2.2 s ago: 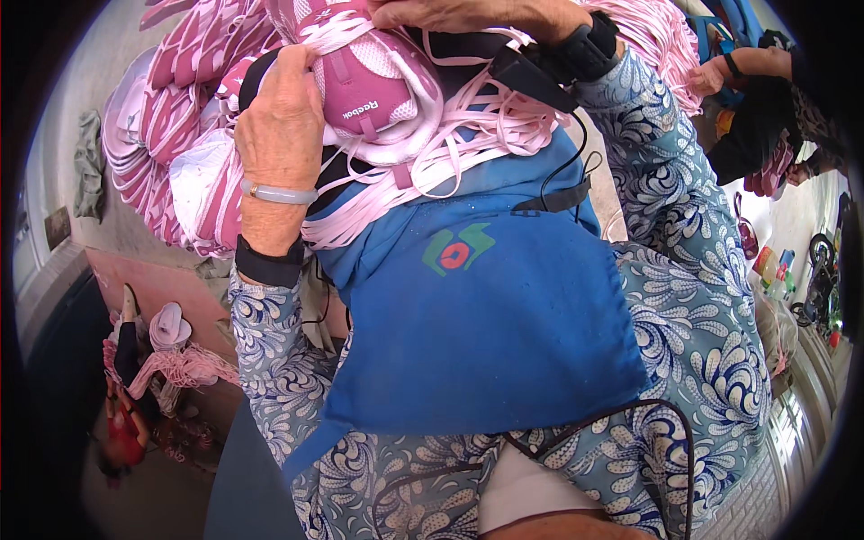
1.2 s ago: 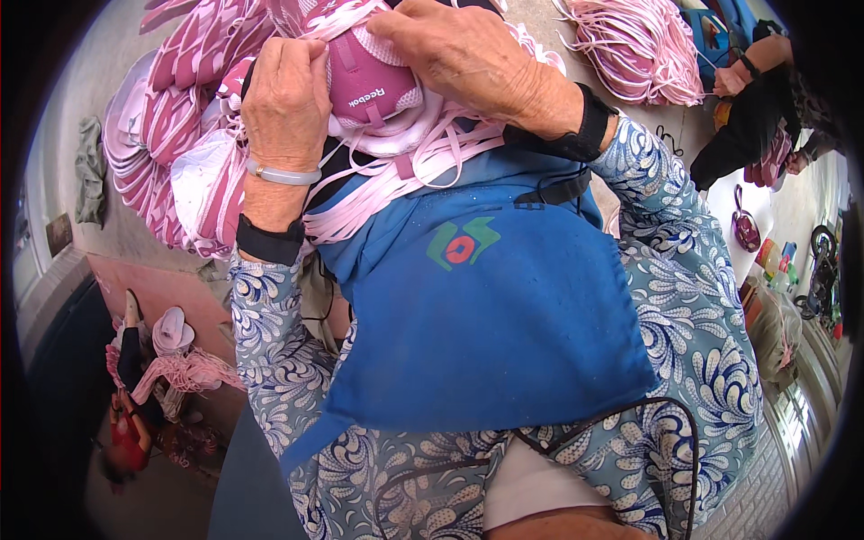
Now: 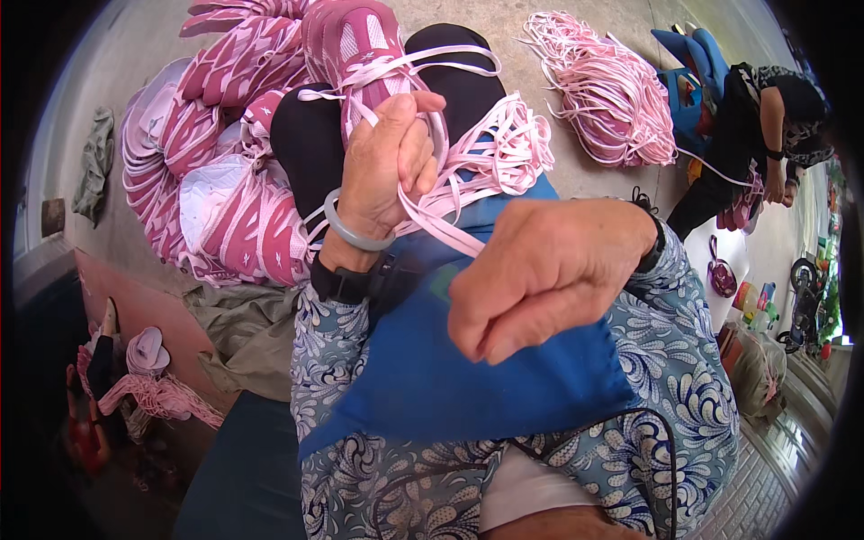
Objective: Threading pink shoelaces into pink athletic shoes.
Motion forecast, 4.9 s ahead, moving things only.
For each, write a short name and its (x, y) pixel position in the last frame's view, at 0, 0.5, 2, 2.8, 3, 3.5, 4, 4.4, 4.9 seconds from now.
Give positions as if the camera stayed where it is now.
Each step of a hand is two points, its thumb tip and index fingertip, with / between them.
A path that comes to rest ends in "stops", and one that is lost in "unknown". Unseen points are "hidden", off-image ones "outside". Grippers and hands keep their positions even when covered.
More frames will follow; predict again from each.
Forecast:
pink Reebok shoe upper: (375, 74) (375, 74) (379, 100) (375, 92) (375, 97) (373, 90) (371, 89) (374, 89) (381, 98)
pink shoelace: (432, 223) (442, 146) (369, 86) (361, 88) (361, 86) (361, 85) (360, 88) (357, 94) (370, 86)
left hand: (398, 90)/(454, 108) (561, 316)/(562, 319) (354, 165)/(362, 201) (410, 190)/(404, 233) (403, 188)/(396, 237) (382, 204)/(379, 254) (413, 209)/(401, 250) (405, 215)/(398, 250) (453, 236)/(423, 260)
right hand: (505, 349)/(494, 341) (426, 122)/(408, 155) (406, 97)/(411, 83) (389, 92)/(396, 82) (390, 90)/(405, 88) (406, 92)/(405, 77) (400, 96)/(397, 87) (389, 79)/(387, 80) (423, 70)/(425, 63)

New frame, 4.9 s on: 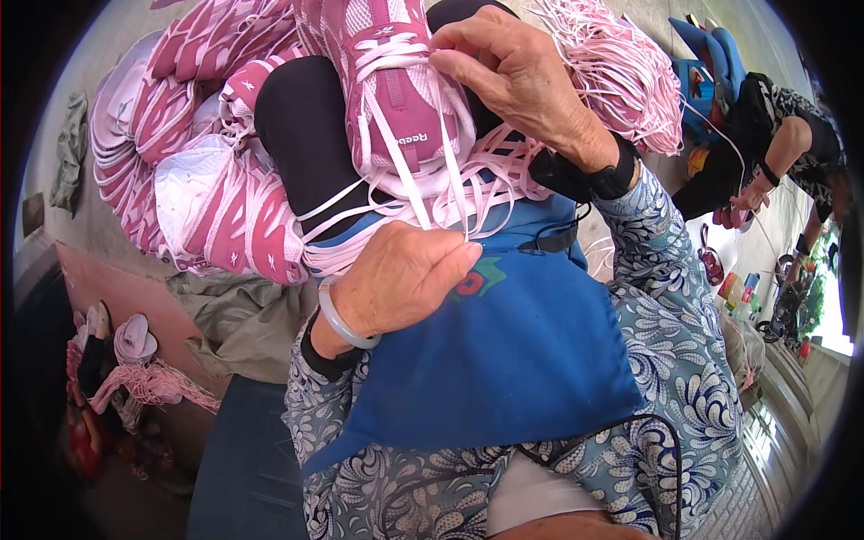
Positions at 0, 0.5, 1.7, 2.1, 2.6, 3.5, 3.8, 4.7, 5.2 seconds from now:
pink shoelace: (386, 65) (377, 71) (435, 118) (397, 76) (402, 68) (395, 67) (395, 66) (393, 67) (387, 66)
left hand: (480, 251)/(443, 272) (468, 250)/(447, 275) (512, 247)/(477, 290) (136, 354)/(157, 375) (137, 448)/(134, 442) (296, 118)/(295, 91) (275, 152)/(251, 124) (328, 111)/(333, 119) (326, 83)/(326, 79)
right hand: (451, 48)/(452, 40) (419, 80)/(421, 67) (442, 131)/(414, 165) (548, 40)/(532, 48) (559, 29)/(544, 27) (521, 52)/(510, 32) (484, 202)/(465, 188) (533, 96)/(523, 75) (444, 114)/(438, 102)

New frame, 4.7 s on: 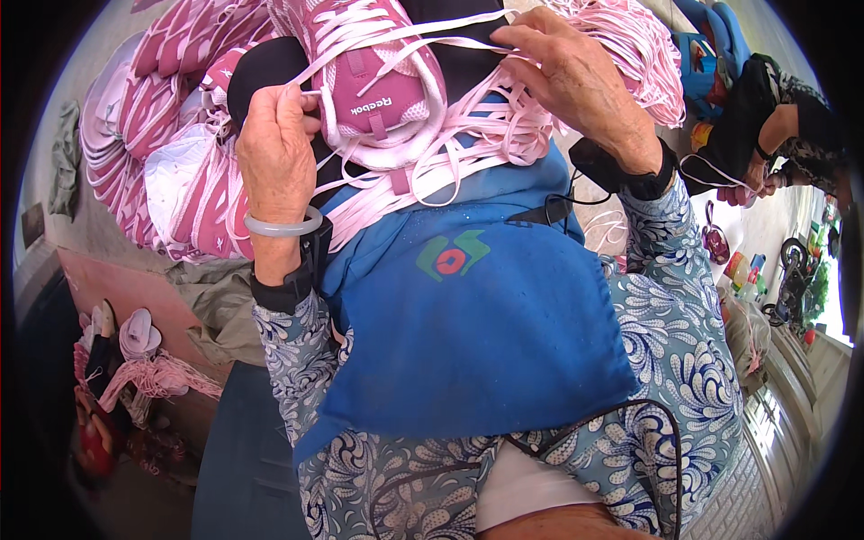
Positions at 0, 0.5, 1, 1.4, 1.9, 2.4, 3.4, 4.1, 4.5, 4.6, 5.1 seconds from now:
pink Reebok shoe upper: (365, 65) (360, 64) (367, 61) (367, 61) (365, 69) (376, 61) (362, 35) (360, 38) (352, 49) (357, 53) (361, 48)
left hand: (296, 88)/(305, 97) (294, 61)/(296, 58) (298, 58)/(306, 59) (301, 62)/(301, 64) (315, 70)/(301, 61) (327, 75)/(321, 49) (397, 68)/(394, 61) (350, 99)/(358, 80) (337, 67)/(331, 60) (337, 68)/(327, 68) (343, 75)/(347, 64)
right hand: (511, 57)/(498, 36) (412, 79)/(405, 68) (422, 19)/(424, 9) (443, 26)/(451, 24) (429, 38)/(434, 26) (447, 67)/(444, 43) (419, 30)/(422, 26) (423, 64)/(411, 40) (390, 69)/(383, 53) (395, 128)/(394, 111) (410, 56)/(398, 34)

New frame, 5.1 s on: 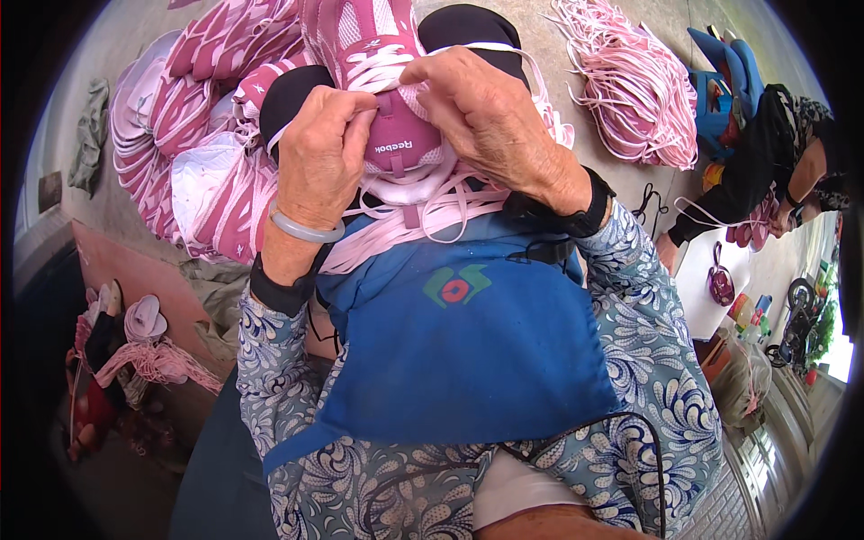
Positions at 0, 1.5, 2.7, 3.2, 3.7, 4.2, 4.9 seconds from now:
pink Reebok shoe upper: (385, 92) (377, 115) (393, 98) (392, 94) (391, 90) (385, 89) (393, 95)
pink shoelace: (378, 70) (393, 114) (382, 71) (379, 68) (377, 62) (377, 76) (379, 96)
left hand: (367, 112)/(371, 103) (622, 288)/(630, 280) (375, 97)/(368, 97) (373, 100)/(363, 103) (367, 103)/(364, 98) (330, 129)/(341, 147) unknown
right hand: (428, 102)/(418, 82) (473, 73)/(460, 75) (409, 101)/(408, 90) (403, 100)/(404, 91) (399, 109)/(390, 93) (389, 175)/(373, 147) (538, 174)/(537, 177)

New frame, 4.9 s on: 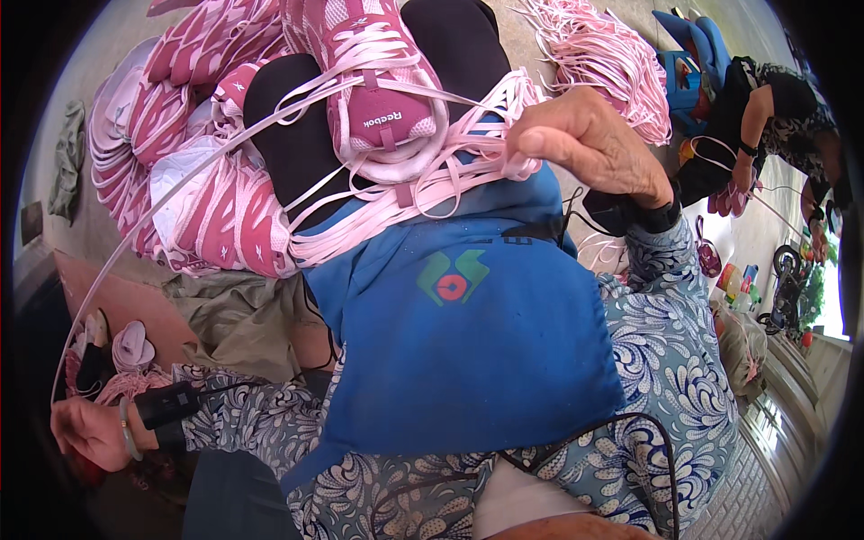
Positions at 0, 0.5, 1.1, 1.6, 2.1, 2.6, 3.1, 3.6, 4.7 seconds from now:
right hand: (531, 137)/(528, 145) (529, 54)/(526, 46) (417, 77)/(424, 69) (418, 67)/(428, 59) (400, 59)/(425, 74) (412, 81)/(413, 71) (391, 49)/(417, 71) (385, 51)/(401, 43) (430, 123)/(433, 55)

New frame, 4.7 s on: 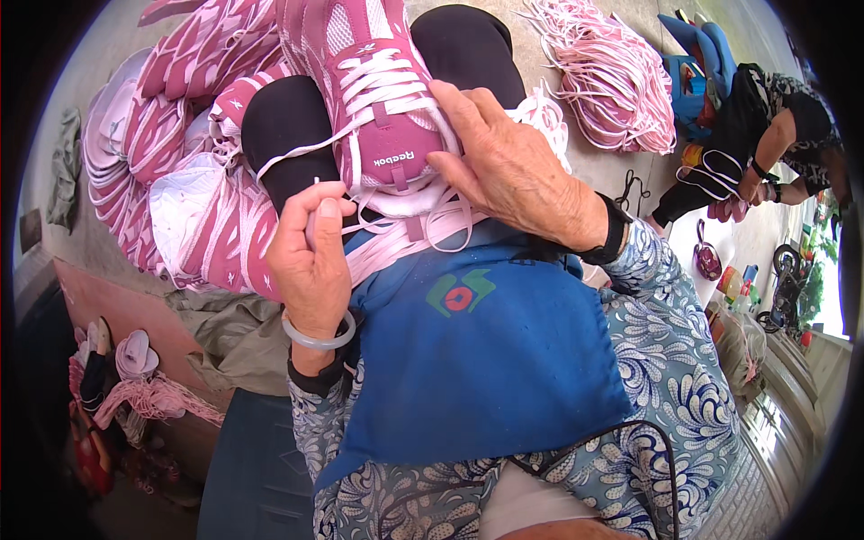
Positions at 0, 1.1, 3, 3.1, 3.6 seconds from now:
left hand: (324, 200)/(332, 183) (338, 195)/(369, 204) (322, 117)/(330, 112) (332, 120)/(330, 111) (348, 135)/(334, 111)
right hand: (444, 155)/(447, 82) (451, 134)/(452, 89) (495, 113)/(477, 94) (490, 111)/(475, 87) (476, 108)/(461, 90)

